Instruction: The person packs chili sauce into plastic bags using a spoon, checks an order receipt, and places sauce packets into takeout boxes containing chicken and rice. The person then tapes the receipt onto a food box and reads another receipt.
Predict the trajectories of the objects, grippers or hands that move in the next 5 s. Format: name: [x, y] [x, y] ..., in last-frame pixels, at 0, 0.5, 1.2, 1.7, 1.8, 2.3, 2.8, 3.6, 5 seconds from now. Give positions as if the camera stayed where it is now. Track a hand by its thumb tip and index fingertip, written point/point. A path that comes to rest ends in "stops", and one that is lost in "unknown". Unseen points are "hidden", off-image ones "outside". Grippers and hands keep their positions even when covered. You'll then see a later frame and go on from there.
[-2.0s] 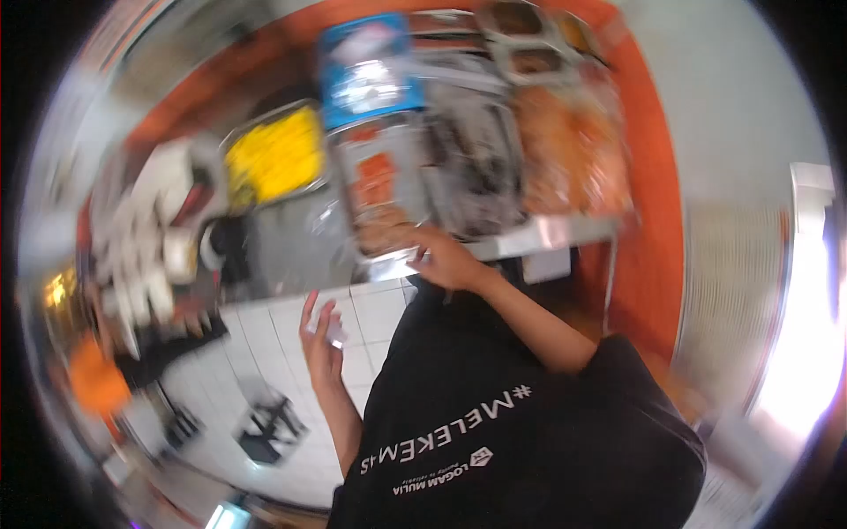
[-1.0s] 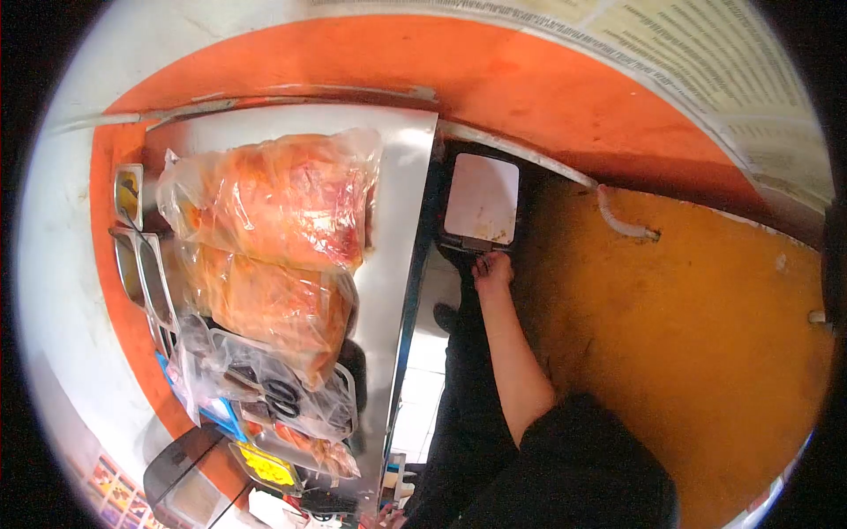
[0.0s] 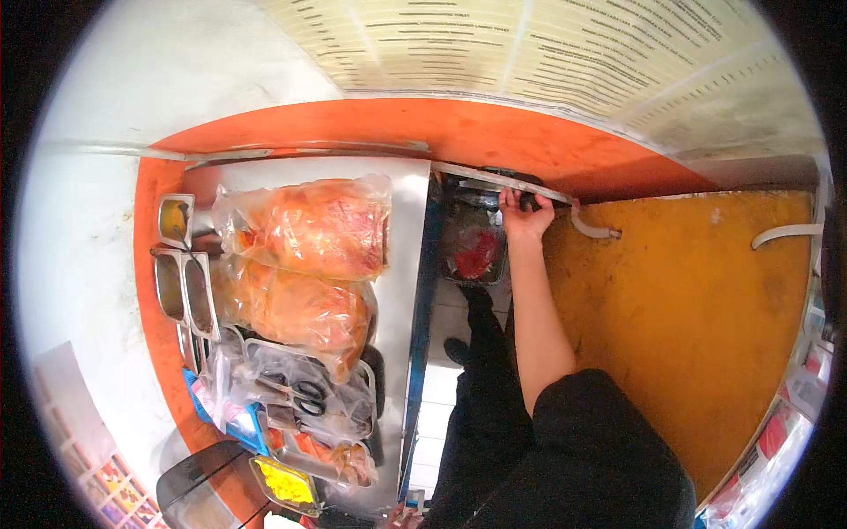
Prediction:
bunch of small clear plastic bags: hidden hidden hidden outside outside outside outside [269, 510] [258, 482]
small clear plastic sauce bag: hidden hidden hidden outside outside outside [298, 517] [256, 493] [245, 464]
left hand: [387, 516]/[398, 522] [405, 510]/[414, 514] [392, 519]/[391, 511] [319, 524]/[311, 514] outside/[312, 525] outside [316, 526]/[304, 528] [261, 484]/[237, 485] [253, 458]/[232, 458]
right hand: [537, 193]/[528, 195] [541, 199]/[533, 198] [463, 374]/[480, 369] outside [352, 528]/[349, 518] outside [322, 519]/[324, 511] [187, 248]/[191, 230] [180, 284]/[187, 281]

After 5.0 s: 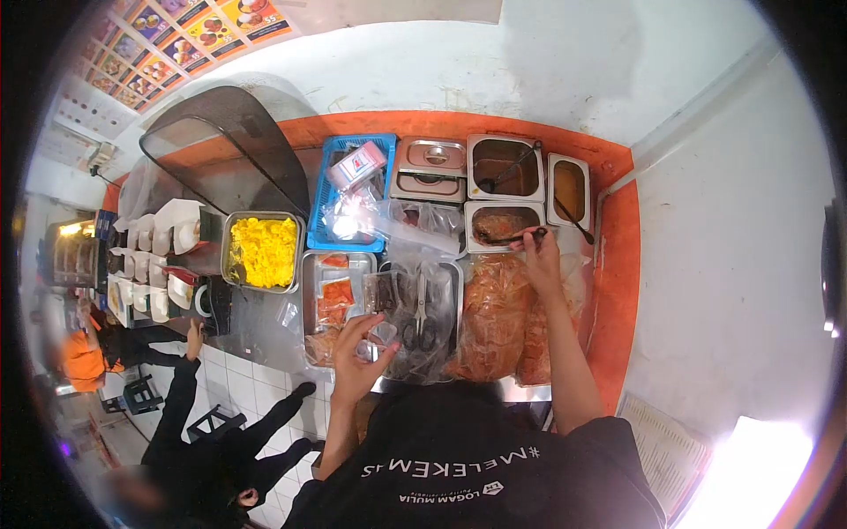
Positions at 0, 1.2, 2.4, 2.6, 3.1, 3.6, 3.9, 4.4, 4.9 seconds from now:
black long-handled sauce spoon: [516, 235] [520, 246] [544, 231] [557, 218] [554, 215] [537, 217] [557, 220] [530, 267] [477, 348]
bunch of small clear plastic bags: [367, 350] [369, 338] hidden hidden hidden hidden hidden hidden [324, 380]
small clear plastic sauce bag: [383, 335] [386, 323] [446, 225] [486, 209] [500, 214] [500, 214] [497, 211] [468, 262] [385, 375]
left hand: [395, 345]/[383, 318] [398, 336]/[387, 307] [450, 238]/[448, 205] [482, 223]/[484, 187] [500, 225]/[503, 187] [505, 218]/[502, 176] [502, 221]/[498, 174] [462, 269]/[451, 182] [361, 377]/[327, 337]
right hand: [530, 230]/[529, 232] [542, 251]/[540, 250] [579, 244]/[578, 244] [597, 236]/[596, 233] [586, 215]/[582, 213] [550, 234]/[557, 229] [589, 231]/[594, 229] [488, 267]/[493, 227] [411, 359]/[413, 356]

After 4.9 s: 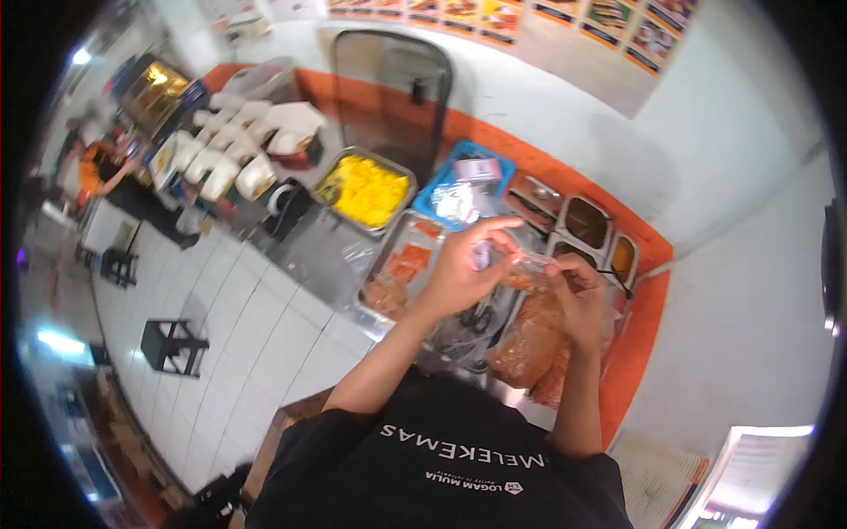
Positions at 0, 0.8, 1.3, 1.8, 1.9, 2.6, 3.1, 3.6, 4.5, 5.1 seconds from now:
bunch of small clear plastic bags: [480, 255] [277, 271] [112, 415] [221, 300] [280, 310] [327, 333] [396, 336] hidden hidden [484, 264]
small clear plastic sauce bag: [528, 271] [406, 311] hidden hidden hidden hidden hidden hidden hidden hidden
small clear plastic sauce bag: hidden hidden hidden hidden hidden [345, 347] [456, 359] hidden hidden [501, 265]
left hand: [517, 261]/[518, 217] [300, 260]/[293, 241] [107, 435]/[84, 393] [212, 297]/[242, 256] [272, 299]/[296, 274] [348, 340]/[342, 333] [422, 344]/[421, 333] [513, 383]/[517, 372] [520, 281]/[521, 276] [506, 282]/[512, 255]
right hand: [547, 270]/[547, 270] [415, 309]/[415, 298] [391, 345]/[397, 325] [405, 364]/[411, 353] [408, 368]/[415, 359] [354, 356]/[356, 342] [469, 369]/[465, 370] [500, 365]/[509, 364] [516, 300]/[517, 303] [602, 273]/[606, 277]

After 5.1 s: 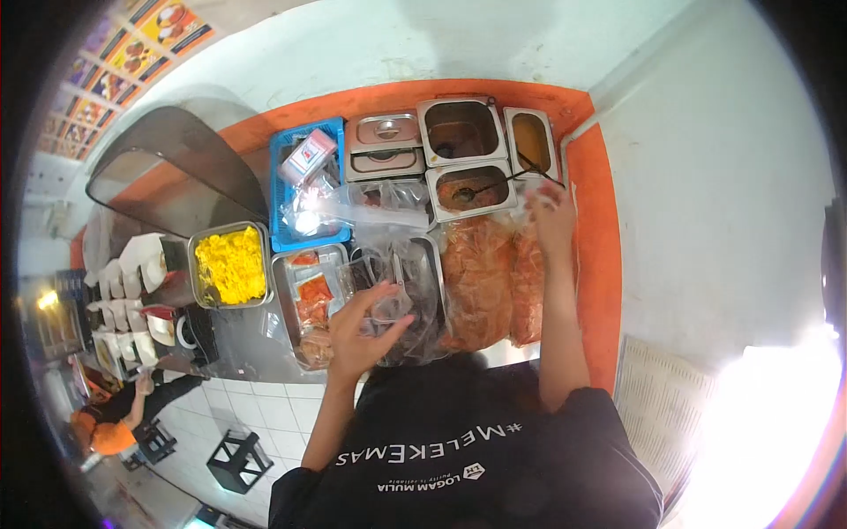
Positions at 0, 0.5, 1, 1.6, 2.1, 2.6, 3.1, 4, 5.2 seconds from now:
black long-handled sauce spoon: [495, 184] [490, 172] [483, 170] [483, 199] [481, 199] [483, 194] [484, 201] [492, 203] [503, 155]
bunch of small clear plastic bags: [372, 324] [351, 322] [354, 320] [352, 324] [359, 326] [358, 325] [360, 325] [355, 316] hidden
small clear plastic sauce bag: [390, 308] [367, 307] [369, 307] [369, 308] [375, 309] [375, 308] [377, 308] [372, 297] [470, 177]
left hand: [409, 319]/[394, 290] [381, 316]/[367, 289] [384, 316]/[368, 288] [385, 320]/[367, 291] [390, 322]/[372, 292] [391, 321]/[373, 290] [393, 320]/[373, 289] [391, 308]/[369, 275] [475, 184]/[471, 125]
right hand: [522, 195]/[531, 192] [494, 156]/[508, 155] [482, 158]/[487, 161] [495, 195]/[491, 197] [491, 193]/[487, 196] [490, 188]/[489, 193] [496, 191]/[493, 196] [515, 198]/[507, 201] [518, 156]/[514, 151]

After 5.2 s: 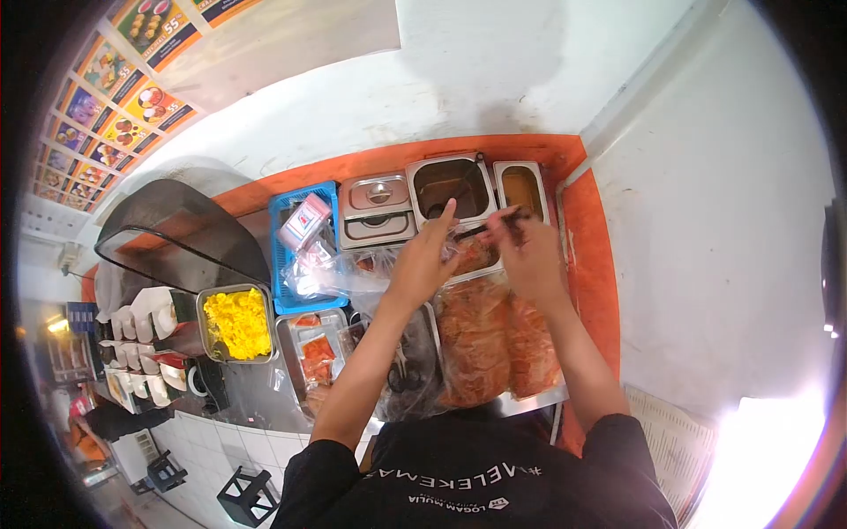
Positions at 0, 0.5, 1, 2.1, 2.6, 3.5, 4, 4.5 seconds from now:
black long-handled sauce spoon: [482, 227] [484, 245] [475, 266] [475, 266] [475, 266] [475, 266] hidden hidden
bunch of small clear plastic bags: hidden hidden [419, 269] [261, 485] [220, 482] [258, 449] [250, 480] [229, 516]
small clear plastic sauce bag: [451, 251] [445, 251] [431, 277] [291, 481] [244, 481] [315, 427] hidden hidden
small clear plastic sauce bag: hidden hidden hidden hidden hidden hidden [260, 478] [232, 510]
left hand: [458, 256]/[449, 198] [456, 251]/[436, 194] [430, 274]/[405, 205] [277, 482]/[232, 460] [233, 488]/[202, 469] [245, 445]/[243, 427] [247, 476]/[249, 471] [225, 512]/[226, 510]
right hand: [495, 231]/[491, 225] [503, 257]/[502, 248] [485, 268]/[492, 237] [306, 476]/[310, 471] [252, 470]/[251, 469] [326, 430]/[315, 418] [260, 480]/[257, 473] [229, 507]/[231, 503]

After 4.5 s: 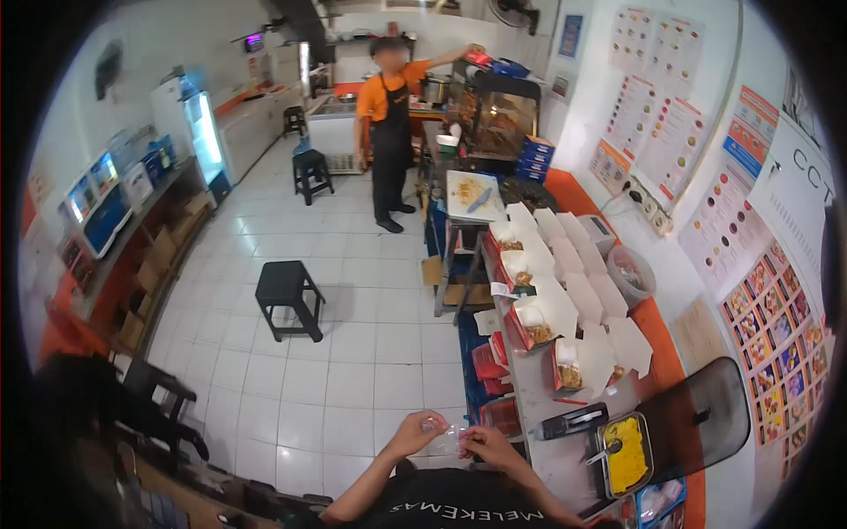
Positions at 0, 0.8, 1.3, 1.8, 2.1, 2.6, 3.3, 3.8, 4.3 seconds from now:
bunch of small clear plastic bags: [429, 426] [372, 275] [354, 238] [320, 188] [337, 178] [368, 159] [420, 131] [459, 257] [482, 290]
small clear plastic sauce bag: [449, 440] [387, 292] [369, 238] hidden hidden hidden [423, 136] [449, 262] [471, 300]
white printed order receipt: hidden hidden [454, 64] [461, 68] [464, 68] [469, 70] [458, 86] [532, 252] [548, 370]
left hand: [444, 428]/[444, 427] [386, 272]/[386, 271] [361, 235]/[359, 232] [327, 186]/[325, 189] [329, 191]/[328, 191] [337, 193]/[337, 194] [425, 134]/[431, 134] [456, 258]/[468, 265] [540, 355]/[551, 363]
right hand: [462, 443]/[457, 440] [567, 300]/[584, 298] [459, 121]/[462, 112] [465, 81]/[470, 73] [466, 78]/[471, 74] [476, 77]/[476, 74] [462, 105]/[475, 92] [514, 277]/[541, 269] [525, 390]/[544, 390]

